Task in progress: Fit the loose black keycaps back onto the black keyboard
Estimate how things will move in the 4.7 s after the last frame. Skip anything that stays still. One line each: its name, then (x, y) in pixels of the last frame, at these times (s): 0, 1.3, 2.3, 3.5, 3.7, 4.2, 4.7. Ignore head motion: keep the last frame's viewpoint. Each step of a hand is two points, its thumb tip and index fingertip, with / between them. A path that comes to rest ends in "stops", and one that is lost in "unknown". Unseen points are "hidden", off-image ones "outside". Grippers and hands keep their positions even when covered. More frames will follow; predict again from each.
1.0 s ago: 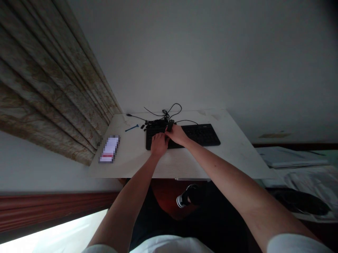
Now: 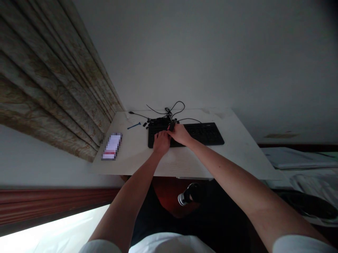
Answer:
black-handled prying tool: (172, 125) (171, 119) hidden (241, 134) (241, 133) (240, 134) (245, 132)
left hand: (170, 137)/(168, 134) (170, 133)/(168, 132) (167, 138)/(170, 136) (141, 128)/(141, 126) (139, 127)/(140, 123) (166, 136)/(171, 133) (170, 138)/(172, 132)

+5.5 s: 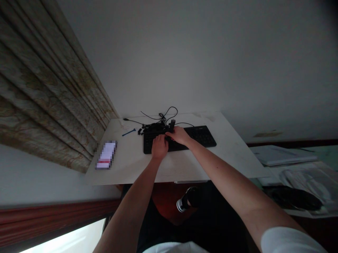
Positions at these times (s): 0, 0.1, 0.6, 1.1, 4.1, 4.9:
black-handled prying tool: (172, 126) (171, 127) (170, 128) (170, 128) (232, 136) (181, 128)
right hand: (166, 134)/(169, 137) (166, 134)/(168, 137) (166, 135)/(165, 137) (166, 135)/(166, 137) (220, 134)/(219, 137) (174, 132)/(176, 136)

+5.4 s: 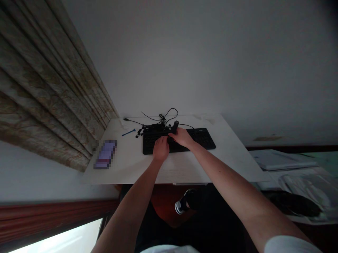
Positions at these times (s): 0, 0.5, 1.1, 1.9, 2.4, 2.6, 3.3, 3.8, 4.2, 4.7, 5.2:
black-handled prying tool: (174, 129) (171, 129) (173, 130) (173, 131) (172, 127) (191, 122) (224, 132) (201, 119) (202, 117) (179, 121) (203, 124)
left hand: (166, 143)/(168, 139) (169, 143)/(170, 140) (169, 142)/(170, 137) (170, 141)/(171, 133) (170, 140)/(170, 135) (168, 142)/(170, 138) (172, 145)/(174, 143) (173, 143)/(173, 141) (173, 143)/(173, 140) (171, 143)/(173, 140) (169, 144)/(173, 140)
right hand: (169, 134)/(172, 137) (169, 136)/(169, 138) (169, 136)/(168, 139) (169, 136)/(170, 140) (169, 134)/(170, 137) (183, 127)/(183, 129) (218, 135)/(216, 140) (201, 123)/(201, 122) (202, 120)/(202, 120) (181, 124)/(180, 124) (202, 125)/(204, 125)

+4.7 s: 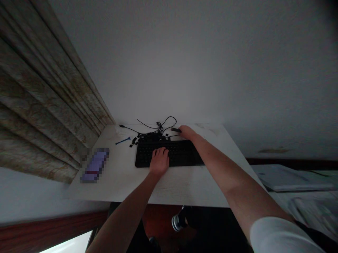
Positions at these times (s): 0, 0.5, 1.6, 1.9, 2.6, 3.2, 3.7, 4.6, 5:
black-handled prying tool: (177, 130) (202, 136) (215, 156) (216, 157) (228, 158) (183, 140) (177, 141) (173, 141) (174, 143)
left hand: (167, 156)/(169, 152) (164, 157)/(168, 152) (159, 154)/(160, 143) (159, 148)/(158, 143) (164, 157)/(168, 152) (164, 156)/(165, 148) (164, 153)/(167, 150) (168, 156)/(167, 153) (169, 155)/(168, 153)
right hand: (179, 133)/(178, 133) (201, 137)/(203, 137) (214, 158)/(218, 161) (214, 158)/(218, 161) (222, 154)/(221, 157) (172, 144)/(174, 147) (168, 148)/(170, 151) stops

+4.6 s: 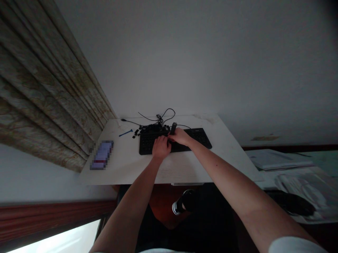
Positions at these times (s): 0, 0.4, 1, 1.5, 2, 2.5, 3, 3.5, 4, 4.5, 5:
black-handled prying tool: (173, 129) (174, 131) (174, 131) (174, 124) (222, 131) (222, 138) (223, 138) (222, 138) (218, 134) (181, 129) (179, 129)
black keycap: hidden hidden hidden hidden (167, 139) (150, 132) (144, 127) hidden hidden hidden hidden
left hand: (168, 143)/(168, 141) (170, 142)/(169, 141) (169, 143)/(169, 141) (170, 143)/(170, 141) (163, 144)/(169, 140) (148, 134)/(151, 131) (141, 130)/(146, 127) (165, 142)/(170, 138) (169, 144)/(170, 141) stops
right hand: (169, 137)/(169, 139) (169, 137)/(169, 139) (170, 136)/(169, 139) (170, 131)/(171, 135) (209, 130)/(208, 133) (210, 136)/(209, 140) (210, 136)/(209, 140) (211, 136)/(209, 140) (205, 133)/(205, 135) (174, 134)/(176, 139) (173, 135)/(175, 140)

